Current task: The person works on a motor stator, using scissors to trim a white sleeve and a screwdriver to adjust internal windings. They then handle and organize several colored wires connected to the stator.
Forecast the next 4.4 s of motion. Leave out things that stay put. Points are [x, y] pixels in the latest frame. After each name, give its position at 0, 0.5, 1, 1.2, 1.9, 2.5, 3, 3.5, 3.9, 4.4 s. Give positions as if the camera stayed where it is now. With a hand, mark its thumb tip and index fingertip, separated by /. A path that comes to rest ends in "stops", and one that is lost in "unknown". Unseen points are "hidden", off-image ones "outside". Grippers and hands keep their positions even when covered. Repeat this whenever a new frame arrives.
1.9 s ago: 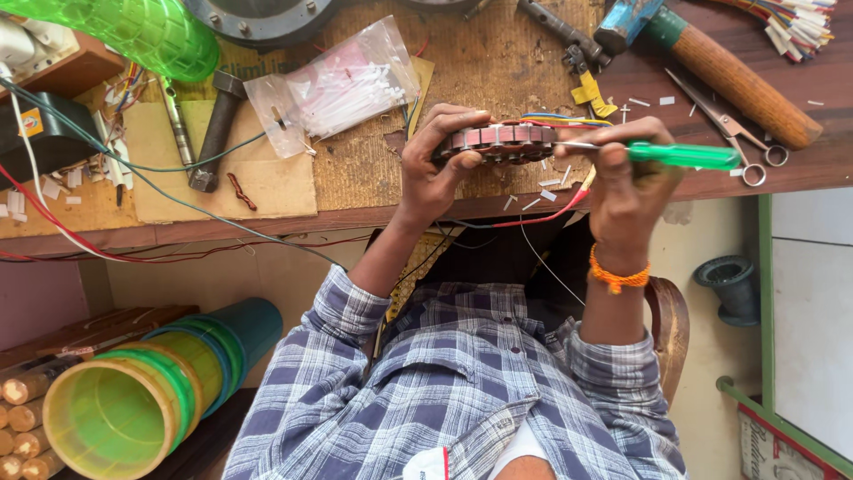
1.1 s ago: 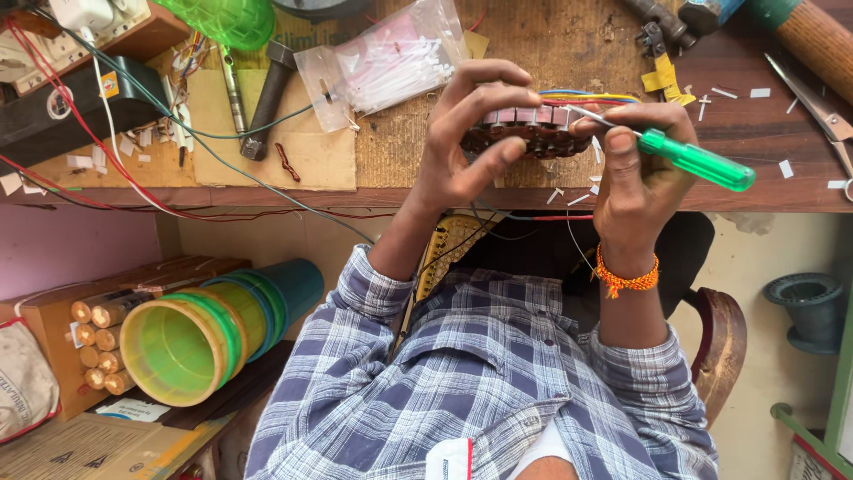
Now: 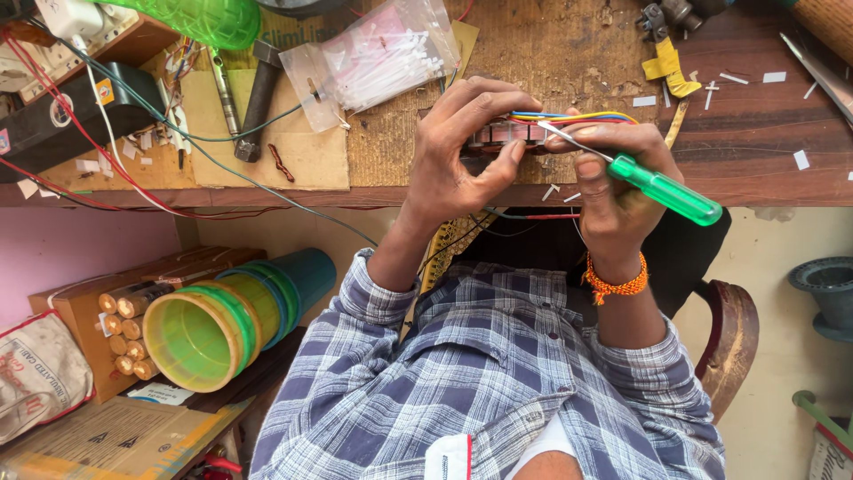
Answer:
green-handled screwdriver: [636, 175] [625, 183] [630, 188] [645, 179] [670, 159] [630, 202] [655, 171] [718, 212] [830, 226] [791, 229]
left hand: [519, 145]/[529, 101] [538, 157]/[528, 100] [530, 152]/[528, 108] [534, 157]/[537, 100] [540, 161]/[561, 105] [551, 166]/[566, 103] [545, 167]/[553, 99] [539, 178]/[550, 107] [528, 163]/[537, 111] [534, 169]/[531, 129]
right hand: [585, 160]/[592, 138] [578, 164]/[584, 138] [583, 167]/[589, 141] [601, 167]/[608, 134] [592, 143]/[604, 132] [561, 158]/[575, 155] [578, 153]/[589, 145] [664, 179]/[659, 164] [782, 198]/[765, 188] [745, 203]/[725, 195]

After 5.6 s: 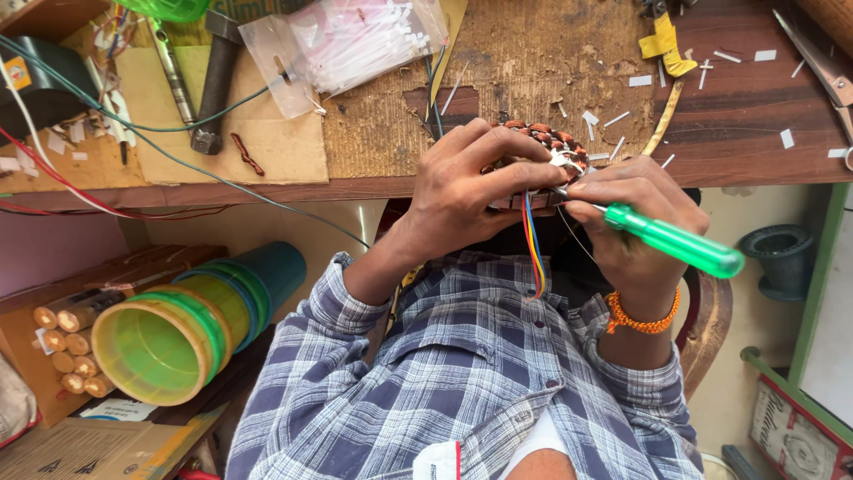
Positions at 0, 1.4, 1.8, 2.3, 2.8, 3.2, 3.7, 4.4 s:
copper-wound motor stator with colored leads: [533, 163] [531, 159] [510, 160] [488, 120] [496, 131] [502, 135] [551, 142] [554, 150]
green-handled screwdriver: [642, 228] [665, 156] [696, 189] [633, 186] [639, 158] [649, 156] [711, 176] [694, 190]
left hand: [553, 207]/[560, 168] [553, 204]/[553, 171] [522, 194]/[521, 138] [490, 158]/[490, 96] [491, 159]/[500, 100] [519, 158]/[509, 104] [565, 172]/[567, 118] [568, 187]/[576, 131]
right hand: [563, 199]/[582, 190] [570, 168]/[589, 173] [649, 189]/[634, 171] [563, 178]/[567, 158] [564, 149]/[566, 145] [579, 154]/[579, 141] [648, 166]/[641, 147] [609, 185]/[615, 165]

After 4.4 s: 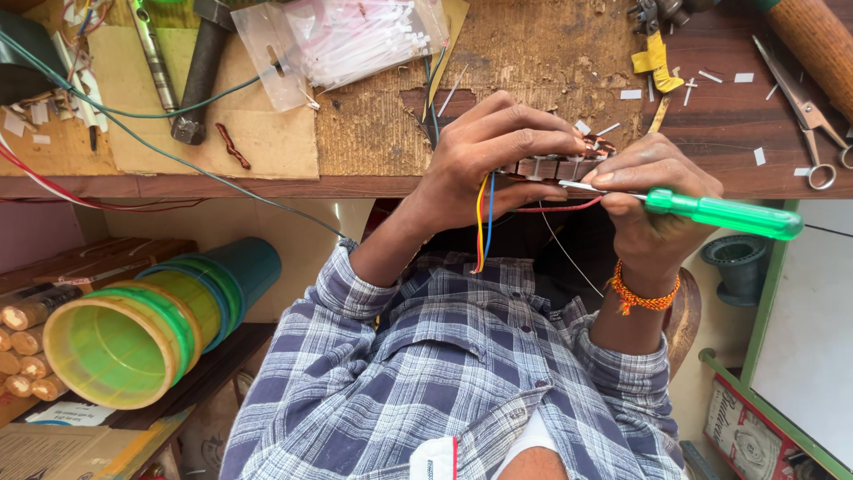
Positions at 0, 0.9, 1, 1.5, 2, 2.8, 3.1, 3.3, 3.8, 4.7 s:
copper-wound motor stator with colored leads: [553, 160] [564, 160] [563, 162] [574, 168] [549, 158] [561, 52] [581, 30] [578, 66] [576, 99] [559, 91]
green-handled screwdriver: [680, 204] [685, 220] [681, 222] [725, 254] [741, 66] [766, 94] stops
left hand: [562, 197]/[574, 143] [570, 184]/[593, 140] [569, 187]/[591, 144] [576, 194]/[600, 145] [544, 184]/[561, 127] [550, 83]/[586, 23] [575, 69]/[624, 31] [576, 106]/[623, 62] [484, 88]/[527, 51] [506, 144]/[544, 116]
right hand: [604, 197]/[608, 177] [611, 192]/[622, 182] [606, 193]/[620, 183] [694, 192]/[687, 191] [705, 126]/[707, 133] [699, 228]/[690, 226] [695, 227]/[690, 225] [706, 237]/[698, 236] [691, 269]/[688, 268] [681, 275]/[679, 274]

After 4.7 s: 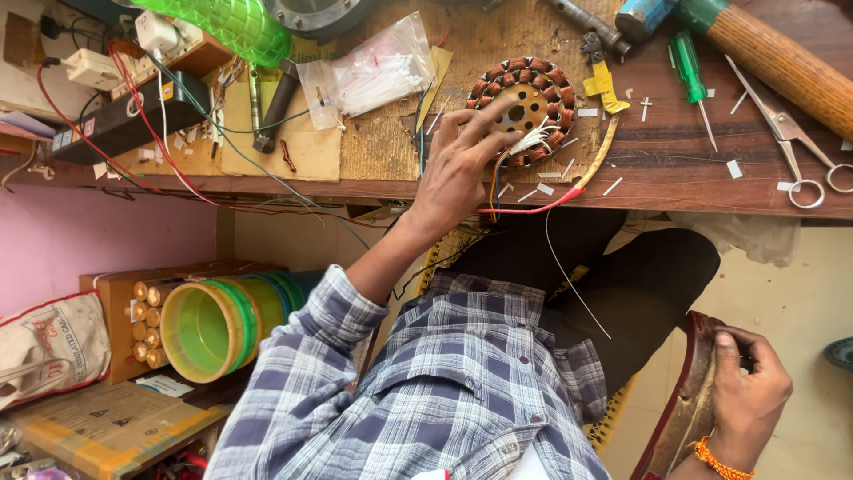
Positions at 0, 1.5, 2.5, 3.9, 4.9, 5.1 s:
copper-wound motor stator with colored leads: [521, 112] [517, 60] [468, 87] stops
test lead with yellow-taped clip: [602, 84] [602, 84] [571, 182] [518, 171] stops
left hand: [486, 162]/[514, 135] [559, 114]/outside [504, 270]/[502, 245] [478, 194]/[483, 213] [482, 187]/[481, 200] [480, 183]/[479, 192]
right hand: [724, 333]/[725, 335] [730, 300]/[728, 297] [577, 216]/[581, 217] [492, 189]/[529, 139] [509, 175]/[526, 168] [510, 173]/[526, 167]

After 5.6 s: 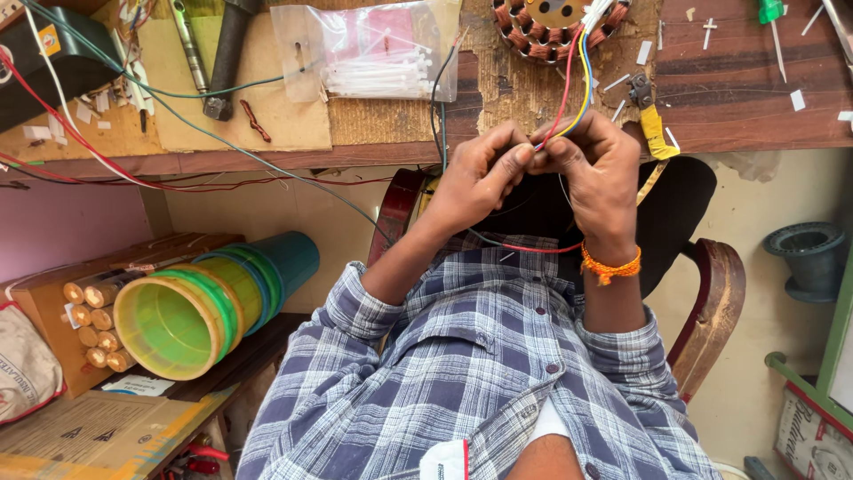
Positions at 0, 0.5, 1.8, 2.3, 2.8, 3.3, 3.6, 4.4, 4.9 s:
left hand: [526, 147]/[521, 159] [539, 146]/[531, 119] [504, 149]/[525, 134] [504, 143]/[510, 130] [476, 106]/[458, 109] [482, 137]/[482, 130] [493, 134]/[500, 124] [262, 177]/[282, 183] [207, 236]/[234, 239]
right hand: [550, 138]/[547, 131] [542, 134]/[546, 136] [572, 155]/[565, 133] [569, 141]/[572, 132] [600, 135]/[630, 111] [603, 141]/[640, 121] [616, 151]/[649, 134] [714, 220]/[698, 214] [735, 218]/[720, 205]

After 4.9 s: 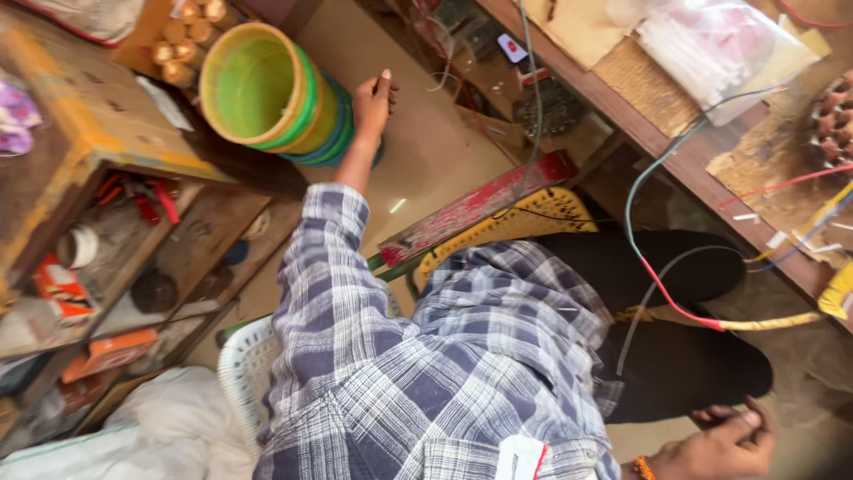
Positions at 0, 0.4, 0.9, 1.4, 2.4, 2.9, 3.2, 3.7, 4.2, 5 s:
long red wire: outside outside outside outside outside outside [627, 85] [561, 250] [668, 349] [702, 276]
left hand: [401, 47]/[409, 71] [499, 66]/[493, 53] [515, 85]/[527, 82] [530, 117]/[536, 132] outside unknown
right hand: [751, 412]/[747, 395] [714, 352]/[710, 341] [696, 312]/[697, 302] [700, 306]/[701, 297] [468, 163]/[468, 167] [805, 124]/[852, 95] [804, 415]/[838, 389] outside outside [600, 329]/[594, 313]

